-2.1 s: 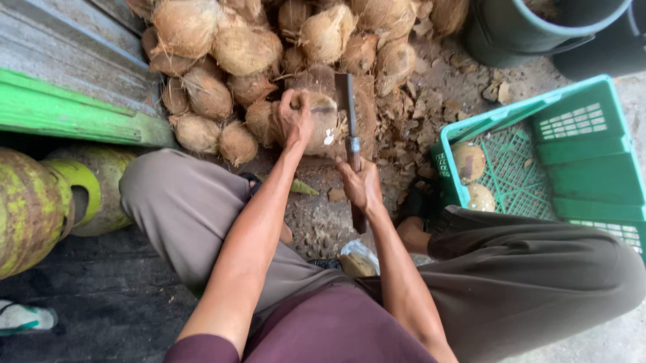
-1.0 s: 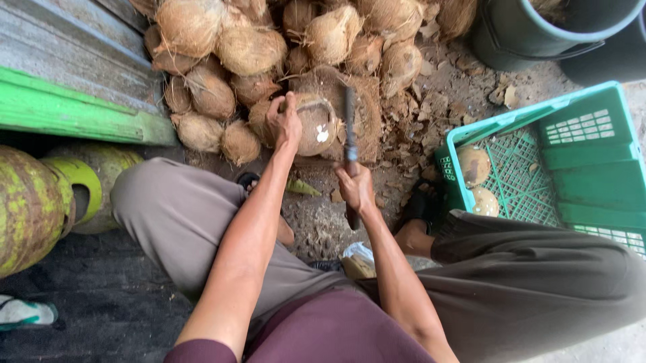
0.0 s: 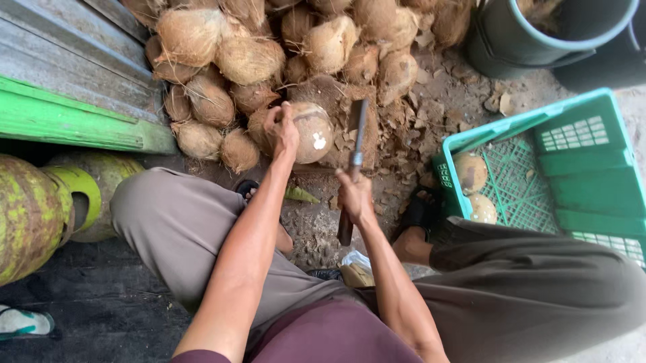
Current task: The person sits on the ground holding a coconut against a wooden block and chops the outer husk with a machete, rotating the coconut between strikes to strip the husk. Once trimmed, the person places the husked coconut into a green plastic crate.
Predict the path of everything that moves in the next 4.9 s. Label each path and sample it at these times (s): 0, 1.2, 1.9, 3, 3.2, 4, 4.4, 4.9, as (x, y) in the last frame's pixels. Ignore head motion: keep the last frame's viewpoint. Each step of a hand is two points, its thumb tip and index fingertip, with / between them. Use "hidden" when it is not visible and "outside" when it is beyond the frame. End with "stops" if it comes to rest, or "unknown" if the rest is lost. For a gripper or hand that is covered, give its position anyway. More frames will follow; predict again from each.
machete with wooden handle: (355, 163) (340, 161) (359, 158) (379, 145) (354, 163) (383, 136) (363, 152) (354, 161)
left hand: (281, 98)/(292, 106) (279, 102)/(283, 113) (312, 117)/(284, 104) (313, 106)/(297, 105) (317, 109)/(298, 110) (314, 109)/(298, 104) (310, 107)/(299, 105) (314, 114)/(301, 110)
right hand: (340, 168)/(348, 182) (330, 175)/(335, 186) (345, 174)/(351, 175) (358, 164)/(360, 175) (343, 175)/(345, 186) (358, 160)/(361, 174) (348, 169)/(354, 182) (340, 175)/(347, 187)

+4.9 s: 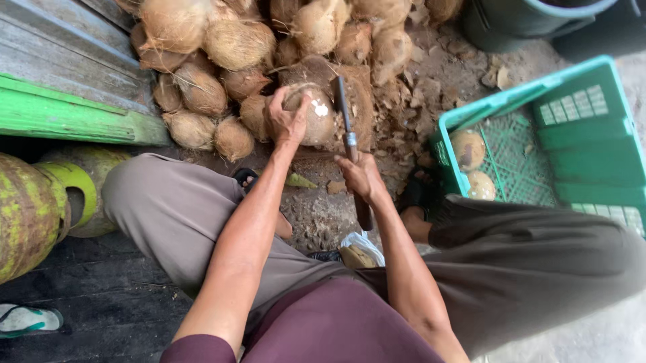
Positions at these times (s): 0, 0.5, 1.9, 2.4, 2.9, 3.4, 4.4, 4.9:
round trimmed coconut with white patches: (308, 114) (308, 117) (306, 123) (302, 120) (301, 117) (307, 117) (297, 121) (294, 119)
machete with wooden handle: (350, 143) (369, 129) (357, 149) (345, 154) (352, 140) (348, 142) (351, 138) (338, 151)
left hand: (307, 97)/(294, 94) (306, 104)/(291, 91) (301, 106)/(282, 97) (298, 100)/(278, 92) (293, 96)/(268, 93) (307, 92)/(292, 87) (285, 98)/(273, 89) (291, 96)/(270, 92)
right hand: (337, 158)/(344, 170) (347, 152)/(352, 164) (342, 163)/(348, 174) (333, 168)/(343, 176) (338, 153)/(345, 166) (335, 148)/(345, 166) (335, 150)/(342, 165) (323, 162)/(326, 172)

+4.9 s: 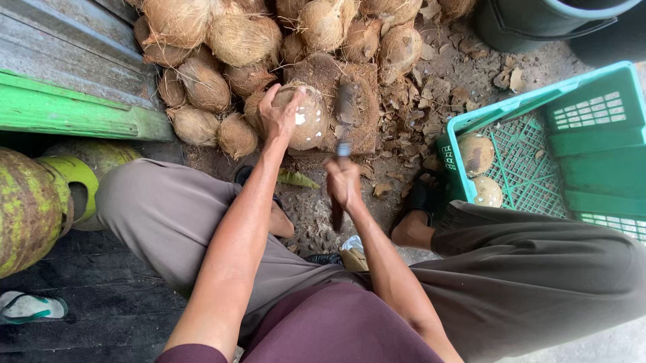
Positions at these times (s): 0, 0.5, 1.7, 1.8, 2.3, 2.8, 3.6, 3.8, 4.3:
round trimmed coconut with white patches: (300, 117) (301, 110) (313, 120) (313, 119) (307, 118) stops
machete with wooden handle: (343, 150) (348, 142) (382, 130) (351, 152) (345, 159) (365, 134) (346, 155) (360, 146) (345, 156)
left hand: (298, 94)/(276, 88) (294, 87)/(280, 89) (319, 105)/(300, 86) (318, 104)/(301, 84) (301, 103)/(288, 88) (309, 103)/(290, 87) (308, 106)/(284, 89) stops
right hand: (328, 161)/(331, 171) (334, 156)/(342, 166) (353, 150)/(356, 166) (341, 159)/(347, 174) (335, 168)/(336, 176) (343, 153)/(346, 167) (337, 172)/(341, 178) (347, 160)/(352, 169) (334, 171)/(341, 179)

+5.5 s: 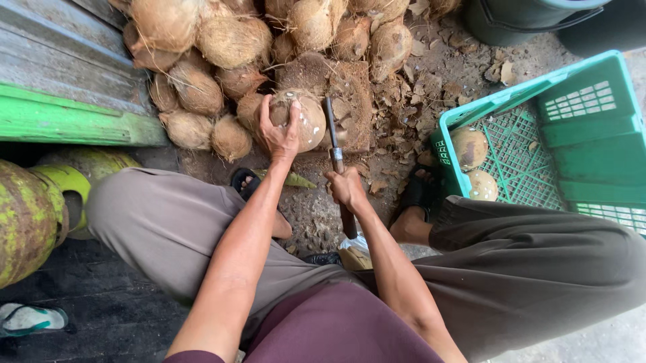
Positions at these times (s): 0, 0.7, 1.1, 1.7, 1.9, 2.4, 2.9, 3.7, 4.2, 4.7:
machete with wooden handle: (337, 158) (359, 132) (369, 118) (341, 138) (350, 136) (345, 139) (353, 129) (341, 147) stops
left hand: (296, 105)/(272, 93) (292, 90)/(281, 86) (293, 91)/(290, 89) (299, 83)/(290, 82) (301, 88)/(295, 85) (301, 89)/(294, 88) (298, 88)/(290, 88) (296, 87)/(292, 85) (292, 89)/(284, 84) (290, 89)/(280, 87)
right hand: (326, 170)/(331, 178) (342, 145)/(350, 159) (346, 142)/(349, 157) (328, 151)/(334, 166) (339, 157)/(347, 170) (333, 156)/(342, 167) (340, 151)/(347, 163) (332, 158)/(338, 171) (330, 166)/(337, 176) (333, 164)/(339, 173)

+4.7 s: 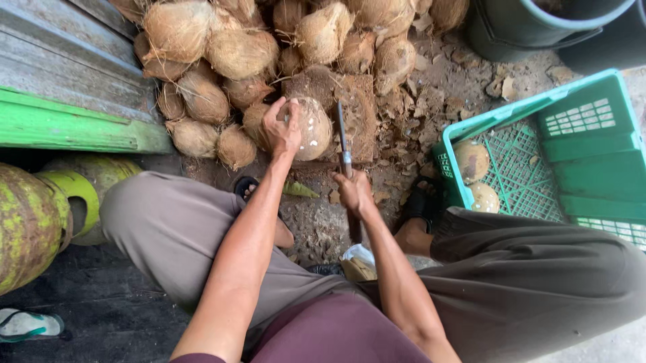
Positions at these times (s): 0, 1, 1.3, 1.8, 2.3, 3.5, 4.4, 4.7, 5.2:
machete with wooden handle: (346, 161) (339, 159) (345, 165) (340, 157) (358, 141) (335, 165) (341, 160) (353, 145) (360, 142)
left hand: (294, 100)/(284, 98) (296, 102)/(287, 102) (291, 104)/(286, 97) (291, 102)/(285, 96) (291, 111)/(284, 103) (287, 105)/(281, 99) (300, 109)/(276, 100) (300, 111)/(271, 106) (300, 112)/(269, 109)
right hand: (335, 174)/(340, 183) (331, 173)/(335, 182) (331, 180)/(342, 188) (328, 164)/(335, 176) (338, 161)/(343, 176) (323, 172)/(324, 180) (329, 170)/(337, 184) (334, 164)/(339, 181) (339, 160)/(343, 174)

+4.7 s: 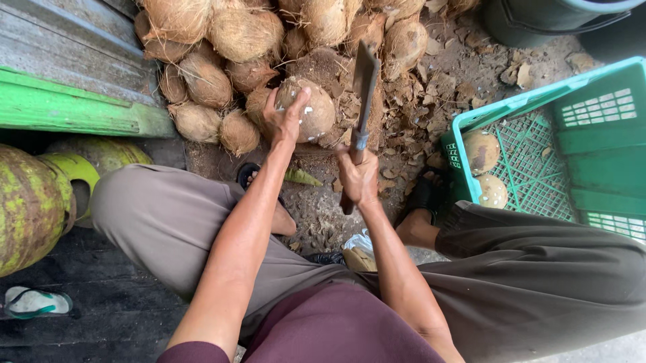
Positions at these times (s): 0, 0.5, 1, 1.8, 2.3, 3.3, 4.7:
round trimmed coconut with white patches: (306, 110) (304, 112) (303, 111) (295, 116) (281, 112) (314, 107) (314, 110)
machete with wooden handle: (359, 132) (366, 129) (355, 132) (334, 160) (343, 151) (344, 148) (354, 142)
left hand: (305, 96)/(275, 90) (306, 97)/(274, 93) (306, 94)/(271, 91) (285, 116)/(265, 98) (278, 104)/(257, 96) (276, 87)/(289, 85) (321, 85)/(301, 78)
right hand: (339, 152)/(343, 169) (345, 147)/(348, 162) (336, 149)/(340, 161) (321, 173)/(329, 183) (331, 165)/(342, 176) (345, 163)/(355, 170) (347, 159)/(347, 169)

